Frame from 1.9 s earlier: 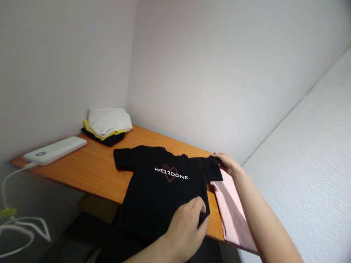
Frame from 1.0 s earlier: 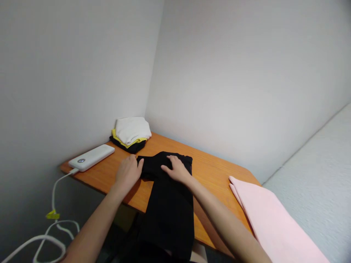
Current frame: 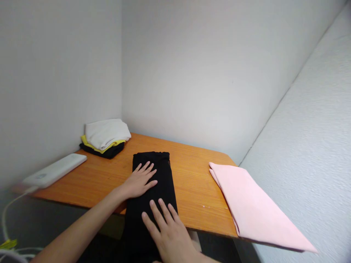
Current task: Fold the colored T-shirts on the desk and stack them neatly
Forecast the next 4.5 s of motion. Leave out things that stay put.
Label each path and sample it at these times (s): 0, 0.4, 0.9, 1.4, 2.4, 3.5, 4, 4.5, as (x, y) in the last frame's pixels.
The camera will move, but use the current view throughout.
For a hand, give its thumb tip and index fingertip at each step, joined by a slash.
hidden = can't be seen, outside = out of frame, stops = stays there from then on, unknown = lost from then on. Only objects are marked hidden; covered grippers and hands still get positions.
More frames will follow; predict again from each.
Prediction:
black T-shirt with heart print: (152, 201) (154, 203) (162, 195) (162, 192) (298, 192) (266, 194) stops
white T-shirt: (107, 133) (107, 133) (107, 133) (107, 133) (107, 133) (107, 133) (109, 130) (155, 175)
left hand: (156, 180)/(157, 171) (129, 224)/(148, 196) (140, 189)/(140, 189) (143, 189)/(136, 194) (235, 176)/(225, 173) (165, 165)/(163, 160) (110, 136)/(105, 137) (155, 180)/(152, 187)
right hand: outside/(143, 213) (177, 228)/(166, 215) (177, 189)/(178, 188) unknown

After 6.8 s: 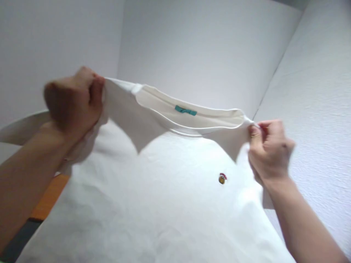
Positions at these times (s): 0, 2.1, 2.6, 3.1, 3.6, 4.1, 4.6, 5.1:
white T-shirt: (165, 194) (139, 220) (120, 228) (124, 224) (126, 223) (124, 230) (124, 234) (121, 234)
right hand: (249, 127)/(249, 124) (182, 146)/(181, 144) (116, 150)/(119, 152) (122, 179)/(136, 168) (121, 179)/(136, 167) (150, 163)/(150, 158) (138, 172)/(141, 164) outside/(142, 260)

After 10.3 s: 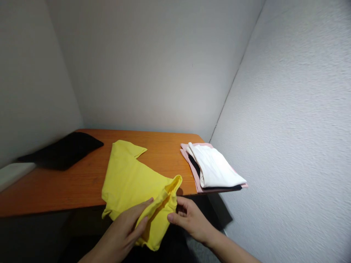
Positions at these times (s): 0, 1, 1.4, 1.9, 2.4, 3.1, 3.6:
yellow T-shirt: (140, 194) (155, 154) (140, 159) (146, 166) (145, 168) (141, 161) (144, 175)
left hand: (147, 218)/(154, 204) outside (112, 111)/(109, 108) (97, 142)/(93, 139) unknown
right hand: (168, 216)/(166, 210) (237, 81)/(238, 69) (169, 119)/(171, 115) (171, 144)/(173, 142) (175, 143)/(177, 141) (180, 143)/(182, 141) (178, 145)/(180, 144)

